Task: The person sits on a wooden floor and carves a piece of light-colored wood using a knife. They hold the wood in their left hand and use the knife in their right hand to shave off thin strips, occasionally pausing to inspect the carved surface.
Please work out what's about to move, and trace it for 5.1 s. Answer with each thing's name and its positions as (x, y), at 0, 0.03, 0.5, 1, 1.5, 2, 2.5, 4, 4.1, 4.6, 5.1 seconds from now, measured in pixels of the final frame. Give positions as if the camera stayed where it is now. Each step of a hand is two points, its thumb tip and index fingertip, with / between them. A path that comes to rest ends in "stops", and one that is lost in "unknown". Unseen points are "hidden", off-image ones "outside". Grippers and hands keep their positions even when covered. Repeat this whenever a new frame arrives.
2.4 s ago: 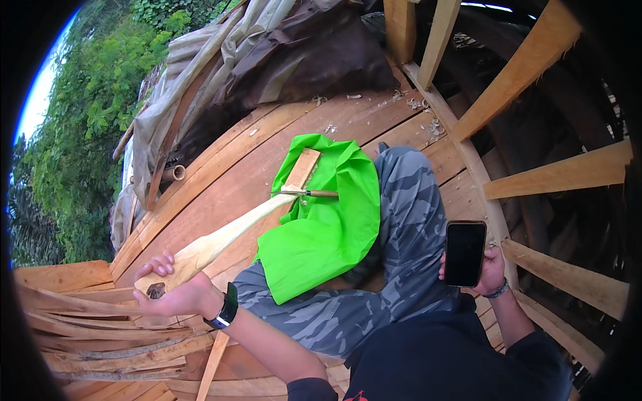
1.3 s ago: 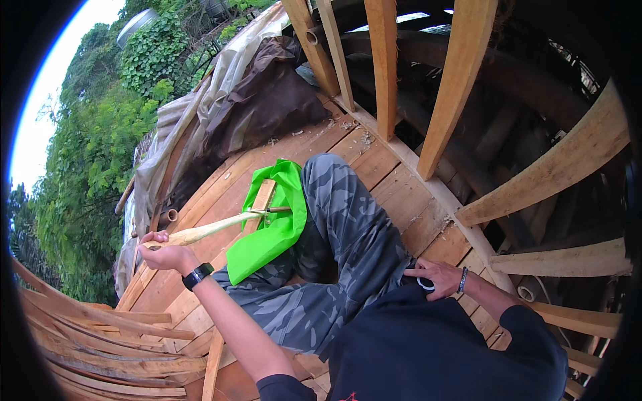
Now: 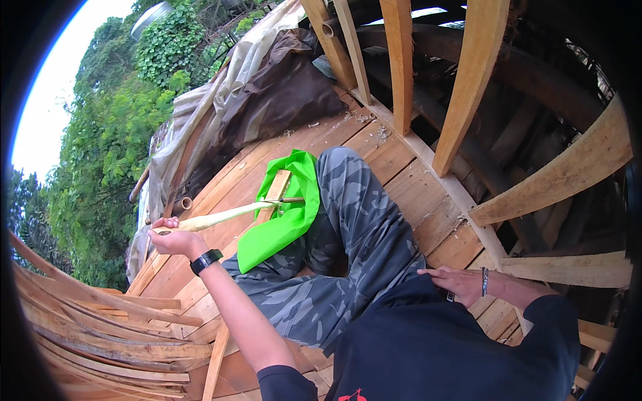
black smartphone: (449, 295) (451, 295) (439, 279) hidden hidden hidden hidden hidden hidden hidden hidden
carving knife: (281, 200) (281, 200) (281, 200) (281, 200) (281, 200) (281, 200) (281, 211) (260, 216) (255, 221) (262, 222) (255, 218)
left hand: (148, 231)/(162, 221) (149, 230)/(162, 220) (148, 230)/(161, 221) (145, 225)/(158, 216) (148, 223)/(160, 216) (152, 245)/(166, 233) (162, 266)/(175, 254) (165, 264)/(178, 253) (165, 265)/(177, 255) (161, 256)/(173, 249) (161, 255)/(176, 247)
right hand: (449, 301)/(424, 281) (451, 300)/(425, 281) (441, 290)/(433, 272) (434, 282)/(430, 271) (419, 275)/(427, 271) (331, 241)/(329, 229) (296, 218)/(294, 211) (272, 219)/(278, 215) (272, 219)/(278, 214) (273, 226)/(279, 220) (263, 223)/(271, 220)

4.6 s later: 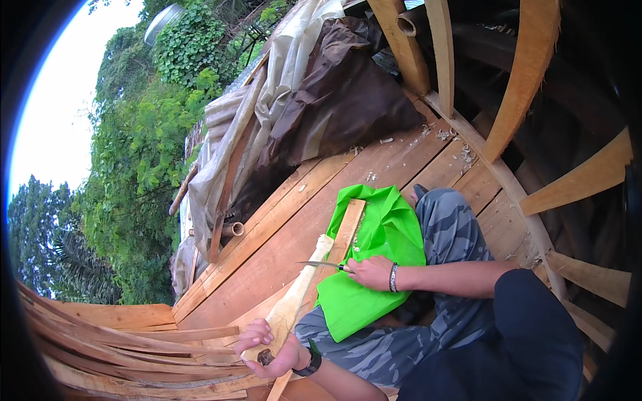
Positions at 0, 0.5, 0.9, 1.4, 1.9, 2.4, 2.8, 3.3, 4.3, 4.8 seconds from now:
carving knife: (339, 267) (333, 267) (330, 270) (330, 271) (348, 247) (339, 252) (353, 243) (343, 257) (327, 267) (350, 241)
left hand: (245, 362)/(255, 346) (246, 365)/(261, 347) (253, 367)/(269, 345) (260, 371)/(275, 352) (255, 365)/(270, 346) (259, 365)/(276, 343) (263, 366)/(278, 346) (247, 362)/(264, 344) (240, 357)/(259, 339) (240, 356)/(259, 337)
right hand: (353, 273)/(358, 264) (345, 277)/(352, 269) (347, 269)/(354, 263) (344, 276)/(350, 270) (352, 258)/(362, 254) (350, 262)/(360, 257) (357, 252)/(364, 249) (348, 263)/(355, 258) (347, 260)/(351, 255) (352, 255)/(357, 250)

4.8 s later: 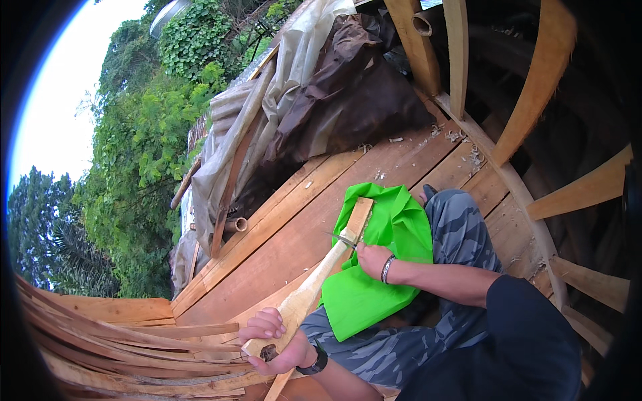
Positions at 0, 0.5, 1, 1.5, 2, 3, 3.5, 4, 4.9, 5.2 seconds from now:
light paddle-shaped wood piece: (304, 294) (301, 298) (291, 311) (311, 297) (305, 302) (304, 302) (301, 309) (307, 305) stops
carving knife: (353, 245) (347, 250) (339, 265) (362, 242) (330, 271) (347, 258) (336, 275) (362, 245) (360, 245) (340, 259)
left hand: (246, 362)/(265, 342) (252, 355)/(271, 335) (258, 348)/(269, 337) (271, 353)/(275, 343) (267, 359)/(274, 347) (270, 365)/(278, 353) (269, 368)/(278, 355) (277, 358)/(281, 348) (273, 353)/(278, 346) (271, 353)/(275, 346)
right hand: (355, 258)/(360, 253) (358, 259)/(363, 255) (354, 266)/(361, 258) (360, 263)/(367, 255) (350, 273)/(355, 263) (360, 268)/(364, 261) (350, 279)/(356, 273) (365, 261)/(372, 255) (366, 262)/(375, 257) (361, 266)/(370, 259)

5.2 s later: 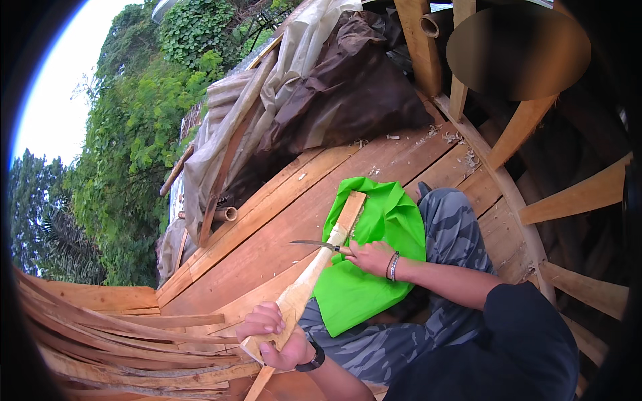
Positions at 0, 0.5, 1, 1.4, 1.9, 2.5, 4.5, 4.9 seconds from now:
light paddle-shaped wood piece: (301, 289) (303, 285) (307, 276) (305, 278) (300, 283) (302, 284) (308, 277) (302, 278)
carving knife: (335, 248) (338, 245) (357, 233) (354, 235) (350, 236) (348, 230) (354, 230) (348, 237)
left hand: (265, 340)/(269, 332) (264, 337)/(269, 327) (259, 330)/(264, 319) (258, 331)/(262, 321) (252, 332)/(256, 323) (271, 340)/(273, 329) (271, 329)/(272, 320) (268, 328)/(270, 319)
right hand: (356, 256)/(365, 250) (350, 261)/(357, 253) (355, 255)/(365, 249) (355, 254)/(365, 250) (358, 251)/(366, 247) (353, 241)/(360, 238) (353, 241)/(363, 240) (351, 248)/(361, 246)

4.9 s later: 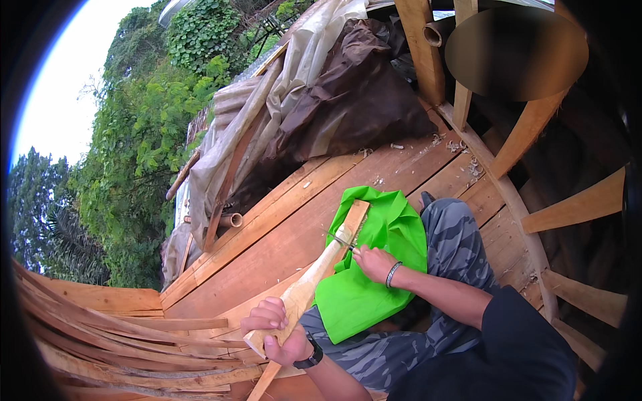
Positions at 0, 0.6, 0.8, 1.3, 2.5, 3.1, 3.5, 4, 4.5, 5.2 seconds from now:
carving knife: (350, 247) (359, 239) (351, 241) (351, 240) (333, 261) (358, 236) (313, 257) (351, 239) (351, 234) (326, 258)
left hand: (269, 335)/(272, 327) (276, 330)/(276, 322) (277, 333)/(277, 324) (269, 330)/(271, 321) (272, 332)/(272, 323) (267, 325)/(270, 317) (254, 322)/(256, 315) stops
right hand: (353, 257)/(363, 255) (358, 250)/(368, 249) (352, 252)/(363, 250) (356, 252)/(368, 251) (345, 276)/(357, 268) (364, 247)/(374, 243) (330, 273)/(342, 264) (357, 252)/(364, 249) (350, 242)/(359, 246) (337, 259)/(347, 255)

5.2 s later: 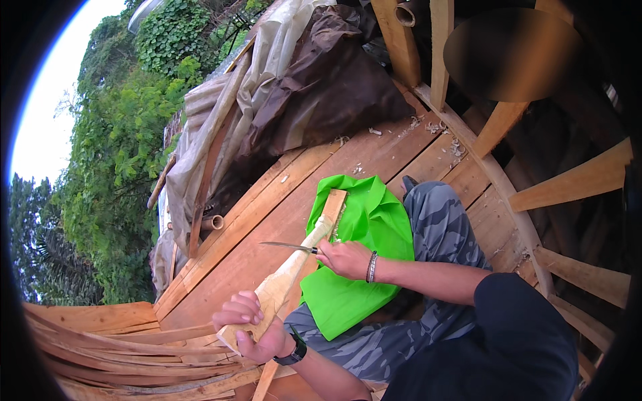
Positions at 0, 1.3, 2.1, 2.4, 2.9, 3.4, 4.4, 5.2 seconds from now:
carving knife: (311, 250) (343, 226) (344, 227) (334, 231) (339, 226) (338, 226) (346, 224) (330, 234)
right hand: (323, 250)/(333, 245) (345, 233)/(355, 229) (347, 237)/(355, 234) (347, 236)/(354, 232) (345, 232)/(351, 228) (343, 230)/(353, 232) (350, 232)/(358, 229) (337, 244)/(342, 238)

